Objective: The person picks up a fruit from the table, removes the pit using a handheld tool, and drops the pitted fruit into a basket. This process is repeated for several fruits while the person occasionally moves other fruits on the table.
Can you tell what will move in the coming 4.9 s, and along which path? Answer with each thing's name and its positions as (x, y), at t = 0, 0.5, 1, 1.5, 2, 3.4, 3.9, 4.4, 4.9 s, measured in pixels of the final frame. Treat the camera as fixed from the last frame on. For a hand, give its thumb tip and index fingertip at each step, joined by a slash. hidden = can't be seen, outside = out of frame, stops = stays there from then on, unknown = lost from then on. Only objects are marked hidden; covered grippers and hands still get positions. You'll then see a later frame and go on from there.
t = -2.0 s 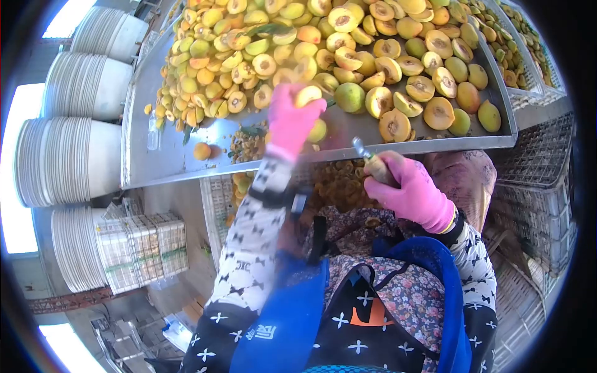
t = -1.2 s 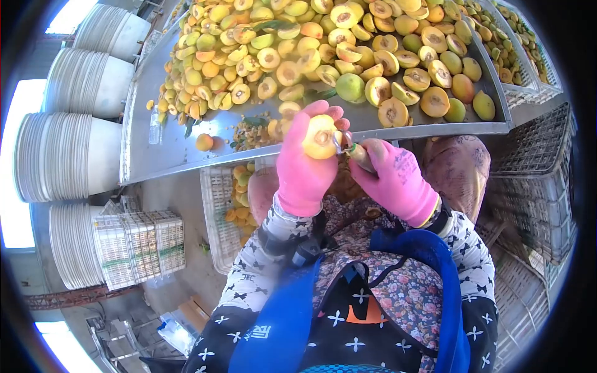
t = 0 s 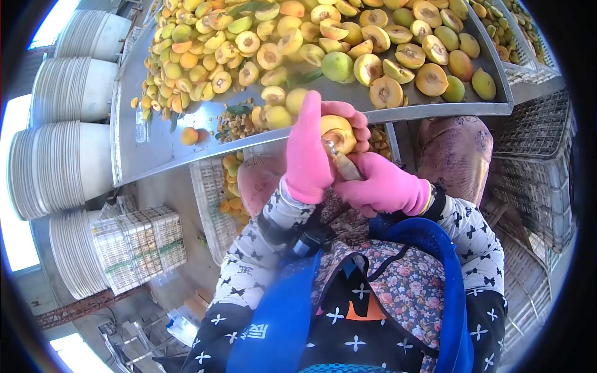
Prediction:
metal pitting tool with wooden handle: (340, 161) (342, 202) (338, 176) (353, 118) (380, 114) (334, 150) (333, 156) (329, 199) (349, 148)
yellow peach half: (337, 134) (225, 196) hidden hidden hidden hidden hidden hidden hidden
yellow peach half: (278, 117) (278, 117) (304, 126) (330, 135) (231, 177) hidden hidden hidden hidden
yellow peach half: (259, 117) (259, 117) (259, 117) (259, 117) (259, 117) (315, 143) (319, 140) (311, 147) hidden
left hand: (307, 96)/(344, 110) (219, 157)/(218, 146) (250, 113)/(241, 105) (313, 122)/(337, 108) (239, 171)/(236, 157) (317, 122)/(313, 104) (308, 111)/(319, 103) (314, 114)/(335, 114) (282, 93)/(267, 84)
right hand: (339, 192)/(337, 191) (352, 217)/(354, 201) (348, 193)/(356, 183) (329, 147)/(327, 127) (355, 140)/(355, 119) (344, 167)/(346, 147) (334, 182)/(338, 160) (342, 235)/(340, 232) (350, 165)/(361, 155)

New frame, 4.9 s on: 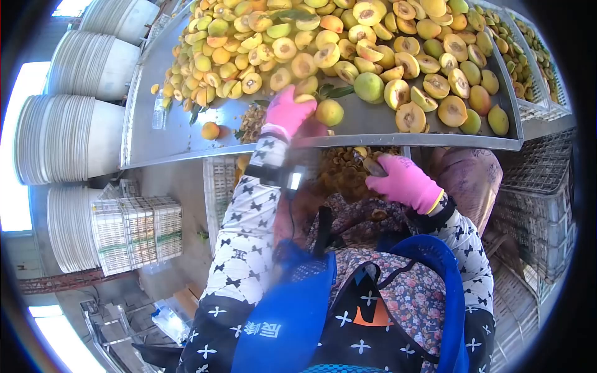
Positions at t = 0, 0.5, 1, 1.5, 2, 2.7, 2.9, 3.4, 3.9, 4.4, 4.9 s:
metal pitting tool with wooden handle: (370, 165) (367, 192) (357, 198) (343, 208) (318, 170) (337, 176) (340, 177) (328, 189) (333, 220) (368, 200) (370, 190)
yellow peach half: (305, 102) (315, 142) (338, 180) (334, 181) (317, 181) (309, 174) (320, 179) (313, 170) (313, 199) hidden hidden
small yellow peach scrap: hidden hidden hidden hidden (284, 127) (284, 127) (284, 127) (284, 127) (284, 127) (311, 124) (340, 121)
left hand: (313, 104)/(298, 92) (299, 118)/(326, 115) (346, 185)/(351, 171) (330, 199)/(336, 184) (289, 177)/(310, 157) (286, 155)/(307, 143) (306, 158)/(315, 145) (290, 145)/(314, 149) (310, 180)/(325, 197) (297, 124)/(288, 114) (341, 120)/(330, 117)
right hand: (370, 181)/(380, 174) (374, 211)/(362, 209) (363, 210)/(356, 218) (338, 213)/(341, 217) (306, 188)/(307, 173) (340, 188)/(341, 171) (347, 192)/(347, 176) (322, 211)/(330, 202) (336, 246)/(343, 244) (372, 212)/(381, 202) (372, 205)/(383, 193)

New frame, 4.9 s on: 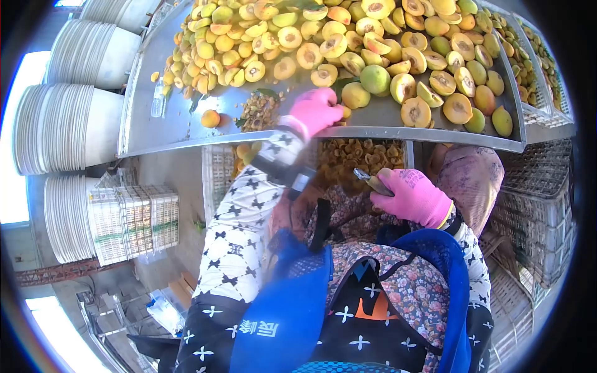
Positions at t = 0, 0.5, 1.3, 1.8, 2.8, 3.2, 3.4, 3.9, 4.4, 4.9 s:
metal pitting tool with wooden handle: (373, 183) (384, 176) (402, 137) (405, 131) (366, 170) (374, 186) (365, 210) (369, 196) (378, 156) (376, 154)
yellow-green peach half: (355, 95) (355, 95) (367, 142) (357, 143) (357, 151) (365, 156) (307, 159) hidden hidden hidden
yellow peach half: (324, 76) (324, 76) (324, 76) (324, 76) (324, 76) (324, 76) (324, 76) (327, 70) (351, 135) (362, 147)
left hand: (346, 111)/(335, 108) (349, 112)/(338, 106) (374, 150)/(377, 109) (342, 132)/(365, 111) (370, 141)/(367, 128) (358, 117)/(380, 145) (314, 142)/(330, 148) (335, 82)/(319, 73) (347, 130)/(359, 107) (362, 129)/(368, 119)
right hand: (375, 198)/(386, 187) (384, 192)/(396, 184) (393, 146)/(384, 139) (395, 145)/(403, 117) (361, 185)/(370, 172) (368, 219)/(371, 215) (364, 239)/(367, 231) (377, 212)/(380, 199) (369, 169)/(379, 151) (377, 172)/(385, 159)

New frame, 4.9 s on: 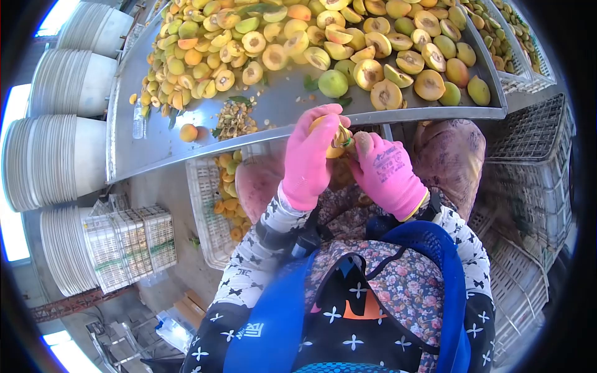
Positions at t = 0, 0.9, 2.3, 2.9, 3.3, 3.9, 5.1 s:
metal pitting tool with wooden handle: (349, 143) (347, 169) (362, 139) (332, 178) (341, 156) (337, 168) (339, 170)
green-skinned peach half: (333, 84) (333, 84) (308, 150) (314, 148) (324, 152) (327, 154) (334, 151)
left hand: (327, 118)/(334, 108) (324, 102)/(354, 135) (296, 122)/(325, 121) (295, 122)/(319, 120) (319, 130)/(330, 125) (306, 123)/(330, 128) (321, 118)/(343, 137)
right hand: (352, 160)/(359, 146) (347, 198)/(347, 196) (350, 159)/(356, 142) (334, 192)/(338, 183) (345, 171)/(351, 156) (334, 184)/(336, 168) (336, 193)/(338, 188)

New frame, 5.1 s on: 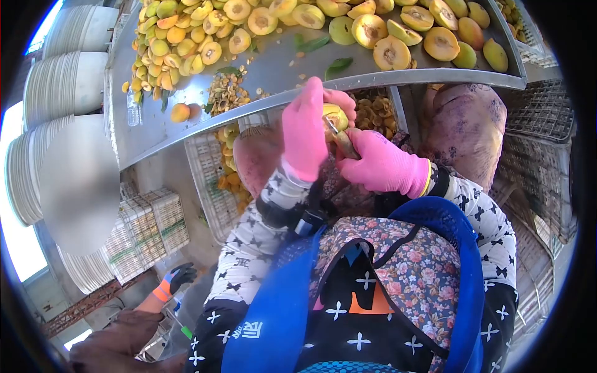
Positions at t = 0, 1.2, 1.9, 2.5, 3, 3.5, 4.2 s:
metal pitting tool with wooden handle: (341, 141) (295, 181) (292, 202) (312, 168) (317, 196) (319, 188) (321, 160)
green-skinned peach half: (334, 120) (283, 160) (233, 199) hidden hidden hidden hidden
left hand: (315, 82)/(344, 103) (259, 132)/(293, 144) (208, 175)/(238, 185) (248, 212)/(246, 210) (297, 207)/(302, 187) (285, 198)/(288, 188) (246, 187)/(249, 172)
right hand: (338, 168)/(341, 161) (303, 204)/(310, 200) (297, 230)/(302, 223) (313, 190)/(314, 181) (317, 214)/(312, 203) (320, 207)/(322, 196) (321, 181)/(319, 171)

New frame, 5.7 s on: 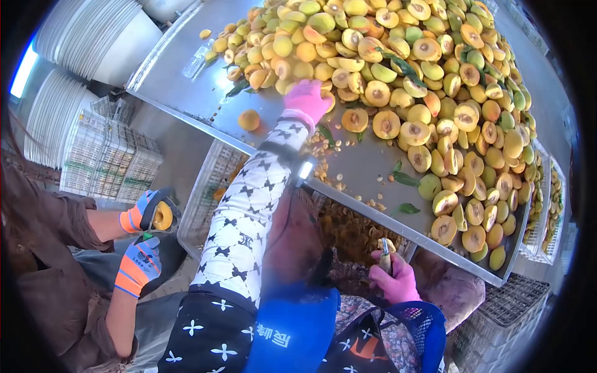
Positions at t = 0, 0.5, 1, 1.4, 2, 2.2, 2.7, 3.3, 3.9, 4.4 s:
metal pitting tool with wooden handle: (385, 258) (385, 263) (360, 319) (366, 289) (354, 269) (351, 269) (346, 270) (342, 273) (345, 289) (355, 266)
yellow peach half: (326, 102) (329, 154) (345, 287) (335, 256) (343, 266) (343, 265) (342, 262) (345, 262) (345, 266) (254, 227)
left hand: (331, 97)/(319, 84) (340, 160)/(344, 143) (352, 303)/(369, 285) (331, 237)/(355, 232) (343, 247)/(356, 241) (347, 251)/(353, 240) (336, 231)/(358, 241) (349, 236)/(361, 253) (349, 248)/(359, 259) (264, 221)/(262, 205)
right hand: (373, 271)/(376, 257) (375, 279)/(373, 264) (365, 317)/(350, 325) (354, 300)/(361, 292) (345, 280)/(355, 275) (346, 278)/(356, 274) (338, 280)/(348, 277) (331, 286)/(336, 278) (337, 311)/(342, 311) (348, 280)/(358, 272)

